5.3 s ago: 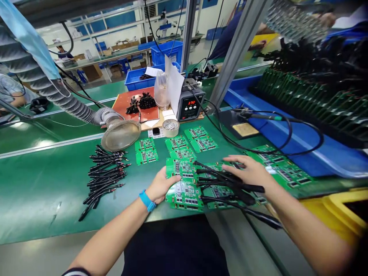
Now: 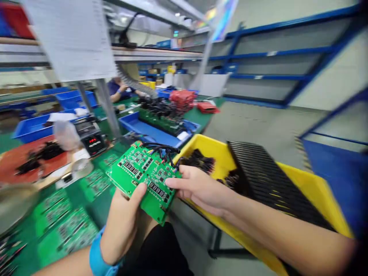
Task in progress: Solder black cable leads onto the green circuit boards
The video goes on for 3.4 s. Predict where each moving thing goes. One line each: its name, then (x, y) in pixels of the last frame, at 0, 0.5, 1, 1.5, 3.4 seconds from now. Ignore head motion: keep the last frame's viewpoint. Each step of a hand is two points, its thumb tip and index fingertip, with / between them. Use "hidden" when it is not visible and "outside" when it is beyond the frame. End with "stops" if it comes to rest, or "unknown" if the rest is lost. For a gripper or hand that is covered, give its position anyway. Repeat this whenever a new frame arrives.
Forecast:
green circuit boards with black cables attached: (144, 180) (266, 195) (262, 134) (259, 139) hidden
green circuit board: (66, 238) hidden hidden hidden (44, 271)
left hand: (134, 178)/(131, 165) (267, 139)/(268, 148) (250, 135)/(248, 134) (246, 138)/(246, 134) outside/(39, 267)
right hand: (167, 182)/(161, 172) (294, 186)/(267, 174) unknown

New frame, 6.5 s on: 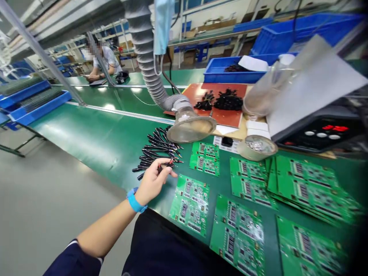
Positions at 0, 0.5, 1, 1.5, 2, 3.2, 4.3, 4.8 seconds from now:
soldering iron: hidden (304, 235) (274, 212) (264, 206) (260, 209) (261, 209) (259, 203) (273, 229)
black cable lead: (156, 169) (174, 176) (174, 177) stops
left hand: (170, 167)/(171, 161) (200, 188)/(204, 185) (196, 189)/(204, 186) (196, 191)/(204, 186) (200, 189)/(204, 186) (204, 189)/(204, 185) (200, 189)/(205, 184) (201, 188)/(205, 184)

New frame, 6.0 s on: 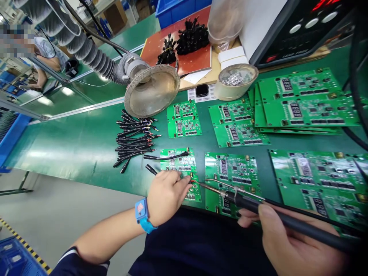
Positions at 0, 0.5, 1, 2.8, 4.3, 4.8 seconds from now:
left hand: (191, 187)/(191, 178) (191, 186)/(190, 178) (191, 184)/(190, 176) (192, 182)/(188, 181) (184, 184)/(189, 174) (134, 131)/(138, 127)

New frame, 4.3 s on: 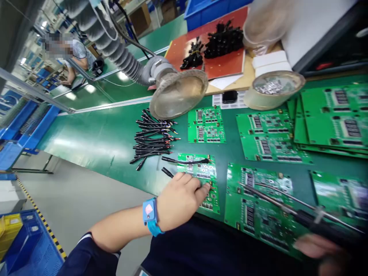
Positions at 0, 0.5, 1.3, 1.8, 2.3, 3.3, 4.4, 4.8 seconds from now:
soldering iron: hidden hidden outside outside outside (295, 211) (293, 207) (289, 208)
black cable lead: (179, 179) (170, 169) stops
black cable leads with colored wire ends: hidden (151, 128) (249, 181) (257, 198) (256, 183) (182, 182) stops
left hand: (203, 192)/(208, 183) (152, 131)/(157, 127) (276, 186)/(276, 174) (272, 201)/(302, 185) (279, 179)/(279, 170) (207, 180)/(209, 169) (203, 178)/(208, 168) (207, 176)/(209, 173)

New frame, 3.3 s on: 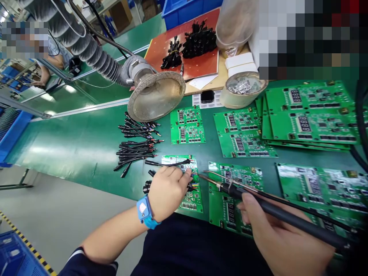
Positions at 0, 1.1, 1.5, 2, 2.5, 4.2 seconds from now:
soldering iron: (265, 206) (263, 202) (260, 204) (273, 199) (265, 198) hidden
black cable leads with colored wire ends: (167, 186) (167, 186) (167, 186) (168, 187) (167, 185) (166, 176)
left hand: (190, 181)/(191, 170) (187, 179)/(191, 169) (189, 178)/(192, 174) (189, 179)/(191, 175) (188, 177)/(192, 171) (184, 175)/(193, 167)
right hand: (242, 195)/(245, 194) (240, 193)/(243, 192) (236, 195)/(241, 192) (255, 196)/(262, 189) (244, 189)/(249, 194) unknown

